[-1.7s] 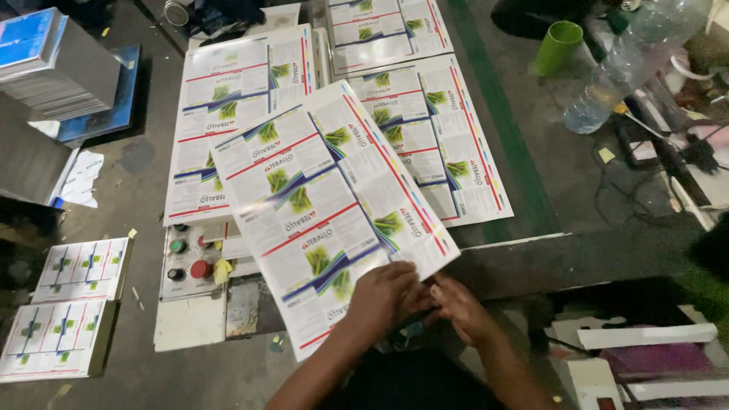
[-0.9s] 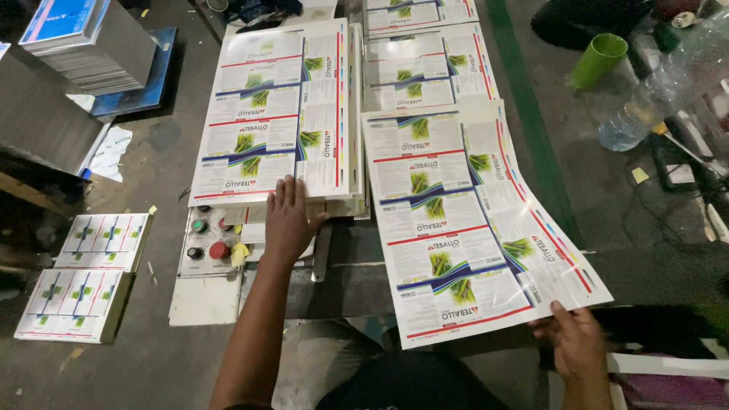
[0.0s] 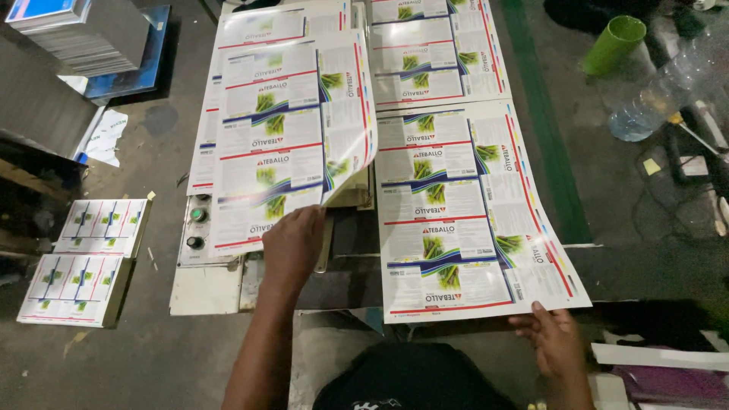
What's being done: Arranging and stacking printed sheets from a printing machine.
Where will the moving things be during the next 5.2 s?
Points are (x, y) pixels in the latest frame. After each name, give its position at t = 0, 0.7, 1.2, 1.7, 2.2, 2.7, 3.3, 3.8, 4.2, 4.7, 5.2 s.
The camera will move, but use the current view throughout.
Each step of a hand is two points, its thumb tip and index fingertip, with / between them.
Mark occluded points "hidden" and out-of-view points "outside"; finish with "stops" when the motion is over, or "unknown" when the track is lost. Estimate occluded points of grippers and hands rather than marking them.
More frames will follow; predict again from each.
printed label sheet: (467, 207) (442, 55) (442, 55) (442, 55) (442, 55) (442, 55) (442, 55) (442, 55) (442, 55) hidden hidden
printed label sheet: (292, 142) (319, 168) (377, 206) (466, 217) (488, 226) (473, 210) (449, 64) stops
printed label sheet: (268, 30) (268, 30) (268, 30) (268, 30) (277, 105) (300, 145) (316, 163) (374, 205) (443, 220) (483, 224) (481, 223)
printed label sheet: hidden hidden hidden hidden hidden (275, 31) (275, 31) (275, 31) (275, 31) (282, 101) (283, 116)
left hand: (321, 213)/(316, 219) (373, 251)/(371, 239) (438, 290)/(432, 273) (328, 188)/(307, 161) (313, 186)/(307, 175) (335, 219)/(334, 217) (358, 242)/(355, 230) (448, 301)/(441, 280) (345, 199)/(343, 185) (335, 201)/(315, 171) (317, 189)/(318, 187)
right hand: (536, 304)/(531, 298) (504, 274)/(501, 261) (469, 275)/(464, 267) (548, 294)/(549, 282) (556, 307)/(559, 297) (530, 303)/(531, 293) (513, 273)/(518, 259) (459, 278)/(456, 268) (529, 288)/(526, 278) (555, 307)/(557, 295) (548, 309)/(551, 296)

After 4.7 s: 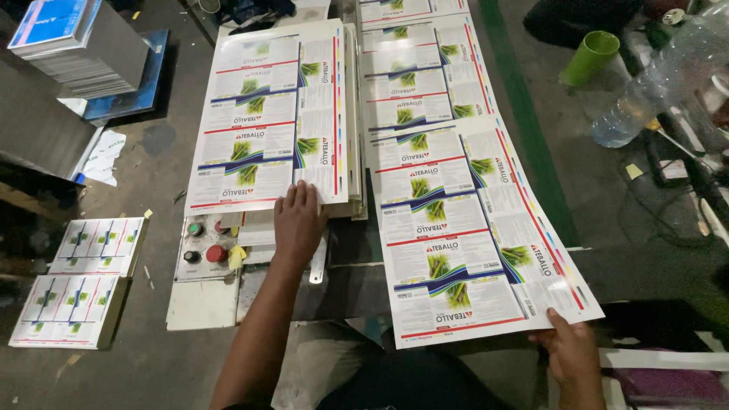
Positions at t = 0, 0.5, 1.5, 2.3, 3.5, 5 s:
printed label sheet: (469, 228) (466, 226) (430, 75) stops
printed label sheet: (273, 118) (273, 131) (331, 196) (433, 229) (455, 214) (415, 21)
printed label sheet: hidden hidden (264, 100) (264, 100) (295, 159) (447, 225)
left hand: (329, 214)/(309, 184) (310, 201)/(311, 200) (408, 276)/(404, 268) (322, 200)/(312, 185) (320, 226)/(319, 219) (329, 203)/(325, 188)
right hand: (550, 310)/(552, 298) (543, 313)/(546, 299) (470, 290)/(464, 276) (537, 292)/(536, 280) (536, 300)/(539, 289) (532, 294)/(535, 278)

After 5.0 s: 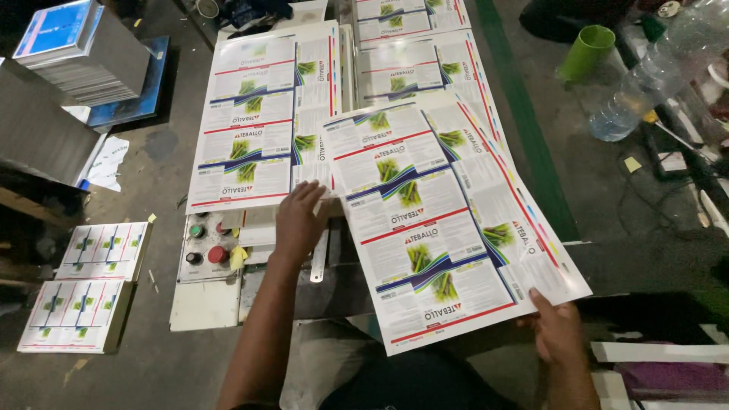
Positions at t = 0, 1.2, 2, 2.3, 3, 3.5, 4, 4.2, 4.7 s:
printed label sheet: (444, 222) (456, 213) (414, 56) stops
printed label sheet: (269, 116) (288, 161) (338, 201) (369, 207) (465, 216) (468, 218) (451, 204) (450, 189) (409, 53)
printed label sheet: hidden (254, 69) (254, 69) (254, 69) (254, 69) (267, 128) (287, 161) (291, 163) (344, 203)
left hand: (328, 203)/(323, 189) (328, 229)/(326, 226) (417, 283)/(412, 276) (434, 304)/(431, 276) (332, 223)/(303, 183) (298, 194)/(296, 186) (335, 234)/(332, 227) (337, 235)/(336, 227) (418, 286)/(417, 270)
right hand: (532, 291)/(535, 275) (527, 299)/(528, 292) (458, 295)/(447, 278) (463, 287)/(456, 280) (547, 305)/(543, 297) (550, 307)/(549, 298) (526, 287)/(522, 282) (516, 266)/(511, 260) (461, 297)/(454, 280)

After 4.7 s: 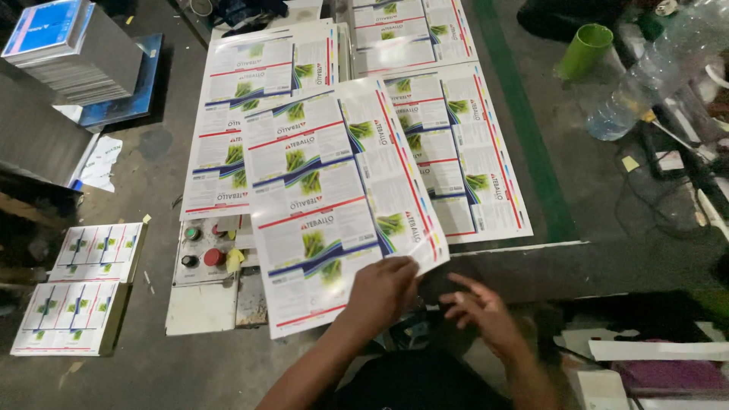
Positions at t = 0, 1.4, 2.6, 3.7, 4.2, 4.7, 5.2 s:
printed label sheet: (339, 205) (463, 224) (414, 67) stops
printed label sheet: (256, 91) (267, 127) (316, 194) (467, 225) (468, 227) (450, 208) (415, 69)
printed label sheet: hidden hidden (258, 76) (265, 134) (271, 138) (278, 151) (288, 156)
left hand: (415, 285)/(415, 269) (306, 204)/(304, 199) (383, 267)/(380, 257) (335, 229)/(300, 191) (302, 204)/(300, 203) (315, 225)/(312, 221) (341, 241)/(340, 226)
right hand: (459, 295)/(452, 278) (559, 307)/(557, 298) (495, 289)/(490, 274) (558, 303)/(560, 290) (555, 307)/(556, 296) (525, 287)/(528, 277) (514, 280)/(517, 268)

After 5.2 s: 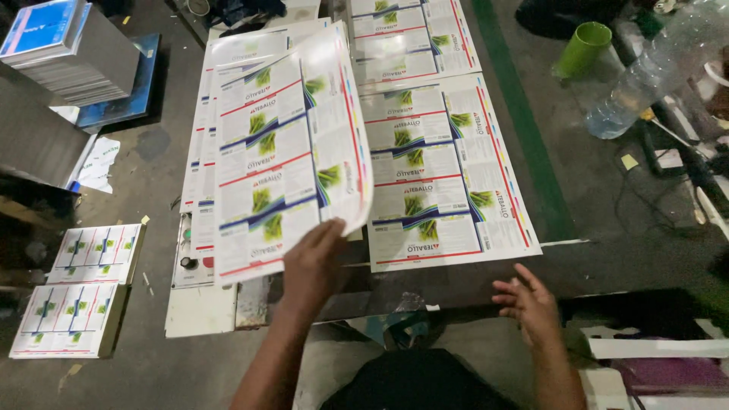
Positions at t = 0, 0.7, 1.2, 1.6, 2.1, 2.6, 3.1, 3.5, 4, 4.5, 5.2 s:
printed label sheet: (290, 154) (378, 225) (464, 225) (472, 228) (459, 214) (445, 181) (428, 85) stops
printed label sheet: hidden (264, 137) (276, 144) (275, 145) (280, 154) (273, 143) (349, 189) (398, 195) (466, 215) (477, 220) (442, 195)
printed label sheet: hidden hidden hidden hidden (252, 154) (252, 154) (252, 154) (252, 154) (282, 153) (277, 156) (280, 169)
left hand: (342, 239)/(342, 223) (392, 273)/(386, 247) (309, 244)/(300, 212) (290, 214)/(289, 216) (296, 233)/(297, 225) (273, 212)/(268, 207) (415, 278)/(418, 256) (401, 279)/(400, 259) (329, 247)/(316, 219) (307, 222)/(303, 217) (325, 233)/(321, 229)
right hand: (515, 279)/(517, 266) (486, 283)/(484, 267) (555, 299)/(559, 288) (561, 306)/(568, 295) (535, 296)/(538, 286) (529, 264)/(529, 258) (441, 292)/(432, 273) (483, 278)/(475, 273) (559, 292)/(558, 283) (563, 306)/(560, 300) (515, 271)/(511, 268)

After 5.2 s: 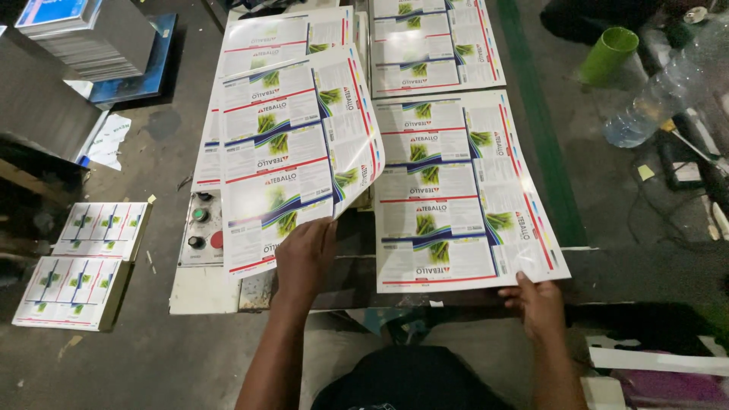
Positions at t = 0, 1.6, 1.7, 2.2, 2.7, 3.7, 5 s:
printed label sheet: (458, 191) (358, 51) (358, 51) (358, 51) (358, 51) (358, 51) hidden
printed label sheet: (296, 157) hidden (516, 224) (463, 231) (445, 201) (427, 118) (427, 118)
printed label sheet: (279, 36) (279, 36) (279, 36) (241, 120) (247, 144) (338, 214) hidden
printed label sheet: hidden hidden hidden hidden (248, 28) (248, 28) (250, 167)
left hand: (333, 225)/(329, 221) (433, 182)/(427, 158) (393, 184)/(379, 140) (286, 188)/(289, 188) (293, 224)/(290, 220) (399, 276)/(394, 257) (297, 225)/(296, 218)

